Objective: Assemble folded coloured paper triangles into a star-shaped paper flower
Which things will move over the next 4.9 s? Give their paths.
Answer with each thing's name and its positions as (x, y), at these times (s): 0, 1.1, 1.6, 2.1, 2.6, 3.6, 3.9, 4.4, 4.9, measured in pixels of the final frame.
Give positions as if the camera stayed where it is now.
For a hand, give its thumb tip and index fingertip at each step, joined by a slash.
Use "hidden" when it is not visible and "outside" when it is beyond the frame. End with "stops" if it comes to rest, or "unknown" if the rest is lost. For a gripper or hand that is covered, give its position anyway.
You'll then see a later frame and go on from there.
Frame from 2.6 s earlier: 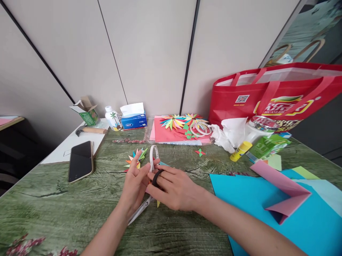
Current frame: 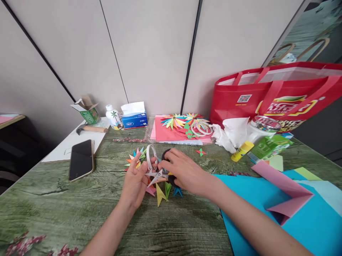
black-handled scissors: (161, 175) hidden (159, 159) (159, 160) (163, 163) (199, 157) (198, 157) (196, 159) (196, 159)
white tape roll: (151, 158) (145, 155) (147, 155) (147, 156) (150, 159) (152, 158) (157, 160) (177, 171) (193, 200)
left hand: (150, 163)/(141, 151) (153, 169)/(124, 146) (154, 170)/(124, 148) (154, 170)/(125, 149) (158, 172)/(128, 149) (133, 161)/(133, 149) (139, 163)/(141, 150) (163, 190)/(165, 162) (159, 188)/(168, 161)
right hand: (172, 175)/(159, 170) (172, 157)/(167, 155) (165, 165)/(160, 160) (164, 166)/(160, 161) (169, 164)/(166, 162) (207, 164)/(197, 154) (202, 159)/(194, 153) (191, 152)/(190, 154) (186, 148)/(181, 143)

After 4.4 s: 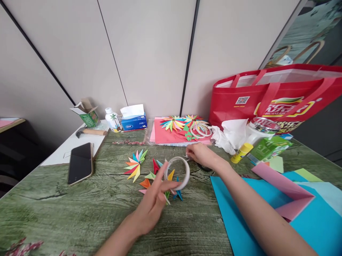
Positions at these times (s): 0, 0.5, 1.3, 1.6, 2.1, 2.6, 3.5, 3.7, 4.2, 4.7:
white tape roll: (177, 174) (193, 203) stops
partly assembled multicoloured paper star: (137, 164) (137, 164) (131, 167) (131, 171) (130, 173) (141, 177) (156, 179) (158, 179) (158, 178) (162, 178)
small white piece of tape: hidden (162, 202) (118, 162) (125, 160) (141, 160) (163, 159) (161, 169) (161, 170) hidden hidden
left hand: (162, 194)/(165, 164) (158, 192)/(167, 164) (113, 160)/(108, 160) (122, 157)/(110, 159) (136, 160)/(132, 153) (149, 166)/(143, 153) (158, 172)/(146, 155) stops
right hand: (190, 154)/(189, 156) (185, 150)/(180, 145) (135, 165)/(131, 142) (136, 167)/(134, 140) (136, 160)/(143, 135) (164, 156)/(165, 160) (162, 168)/(163, 172) (162, 168)/(163, 172) (162, 169)/(164, 172) (162, 172)/(164, 170)

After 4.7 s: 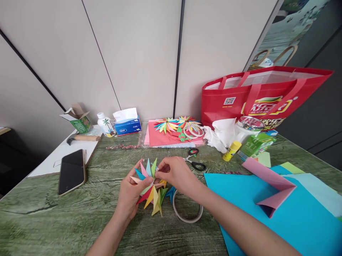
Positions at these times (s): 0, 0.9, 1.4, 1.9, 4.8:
left hand: (153, 178)/(141, 160) (149, 176)/(136, 159) (152, 176)/(138, 160) (151, 175)/(142, 161) (151, 174)/(149, 165)
right hand: (156, 175)/(158, 174) (155, 173)/(154, 175) (157, 175)/(158, 180) (155, 174)/(156, 180) (158, 177)/(160, 183)

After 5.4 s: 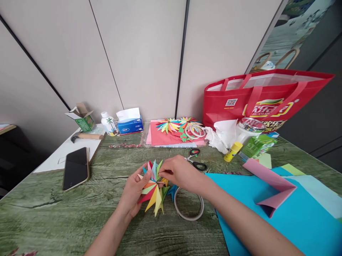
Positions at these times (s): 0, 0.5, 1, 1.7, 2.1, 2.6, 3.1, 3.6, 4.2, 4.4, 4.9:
partly assembled multicoloured paper star: (154, 184) (154, 184) (153, 183) (153, 185) (155, 189) (154, 192) (155, 190) (154, 186) (155, 188) (154, 184) (153, 182)
left hand: (154, 171)/(151, 163) (155, 171)/(151, 163) (154, 171)/(151, 163) (154, 172)/(156, 172) (157, 176)/(157, 172) (158, 176)/(159, 178) (157, 175)/(159, 169) (152, 172)/(149, 162) (155, 173)/(149, 163) (152, 170)/(143, 162) (150, 169)/(137, 160)

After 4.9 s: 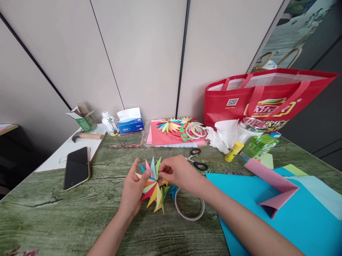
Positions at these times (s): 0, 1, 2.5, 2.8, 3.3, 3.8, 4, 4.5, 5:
left hand: (150, 168)/(137, 160) (150, 168)/(139, 161) (151, 168)/(141, 163) (150, 169)/(141, 164) (151, 169)/(143, 164) (151, 169)/(147, 164) (151, 170)/(145, 164) (151, 169)/(142, 163) (152, 169)/(145, 163)

